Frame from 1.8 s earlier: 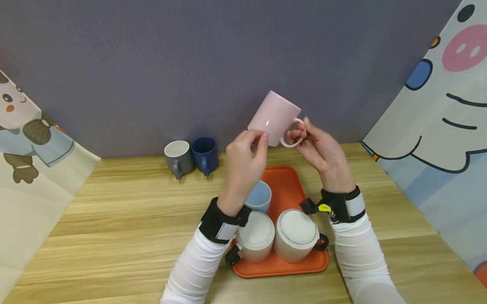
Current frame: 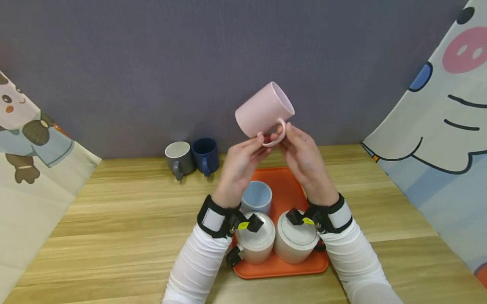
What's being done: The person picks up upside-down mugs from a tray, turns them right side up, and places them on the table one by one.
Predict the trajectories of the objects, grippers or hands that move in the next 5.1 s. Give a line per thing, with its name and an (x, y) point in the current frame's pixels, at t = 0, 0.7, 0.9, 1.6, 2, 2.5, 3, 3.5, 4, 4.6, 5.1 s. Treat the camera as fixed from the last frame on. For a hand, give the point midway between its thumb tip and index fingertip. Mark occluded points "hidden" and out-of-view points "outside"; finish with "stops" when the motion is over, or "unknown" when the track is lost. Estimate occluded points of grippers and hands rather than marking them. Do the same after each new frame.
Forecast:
pink mug: (264, 110) (258, 117) (257, 117) (256, 114) (255, 112) (257, 116) (247, 112) (236, 114) (234, 119) (231, 126) (232, 131)
left hand: (267, 136) (260, 135) (256, 134) (254, 131) (253, 130) (253, 131) (249, 130) (240, 131) (236, 134) (231, 140) (231, 144)
right hand: (284, 127) (279, 133) (277, 134) (270, 138) (267, 140) (267, 142) (275, 139) (287, 134) (299, 135) (304, 146) (310, 152)

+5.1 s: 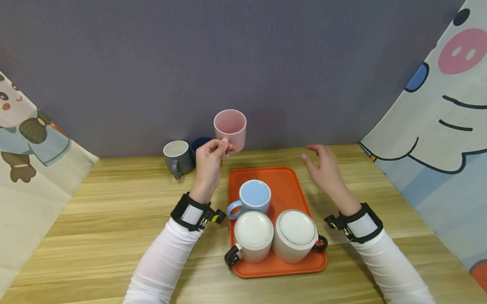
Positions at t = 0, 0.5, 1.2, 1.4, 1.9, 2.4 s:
pink mug: (231, 130) (229, 135) (230, 140) (230, 142) (230, 145) (231, 147)
left hand: (230, 143) (229, 146) (232, 152) (232, 153) stops
right hand: (308, 152) (314, 160) (324, 169) (327, 171) (333, 171) (339, 175)

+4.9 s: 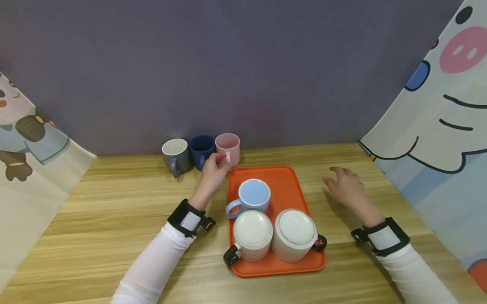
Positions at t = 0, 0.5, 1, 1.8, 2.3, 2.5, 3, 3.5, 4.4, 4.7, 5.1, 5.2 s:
light blue mug: (254, 197) (254, 197) (254, 197) (254, 197) (254, 197) (254, 197) (256, 197) (257, 195) (251, 188) (247, 182) (245, 171) (246, 166)
left hand: (229, 160) (231, 167) (236, 187) (240, 210) (241, 209) (242, 209) (242, 208) (244, 205) (237, 194) (233, 187) (231, 174) (232, 170)
right hand: (332, 173) (323, 172) (316, 171) (304, 170) (298, 170) (294, 169) (287, 167) (286, 164) (287, 158) (285, 155) stops

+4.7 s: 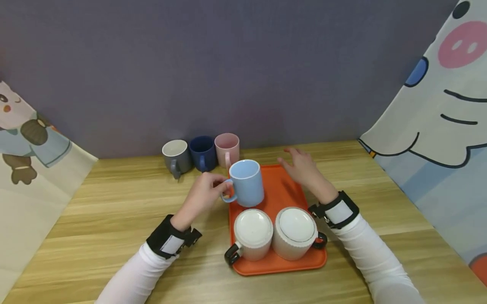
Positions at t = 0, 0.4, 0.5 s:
light blue mug: (247, 182) (245, 171) (245, 166)
left hand: (233, 187) (231, 175) (231, 171)

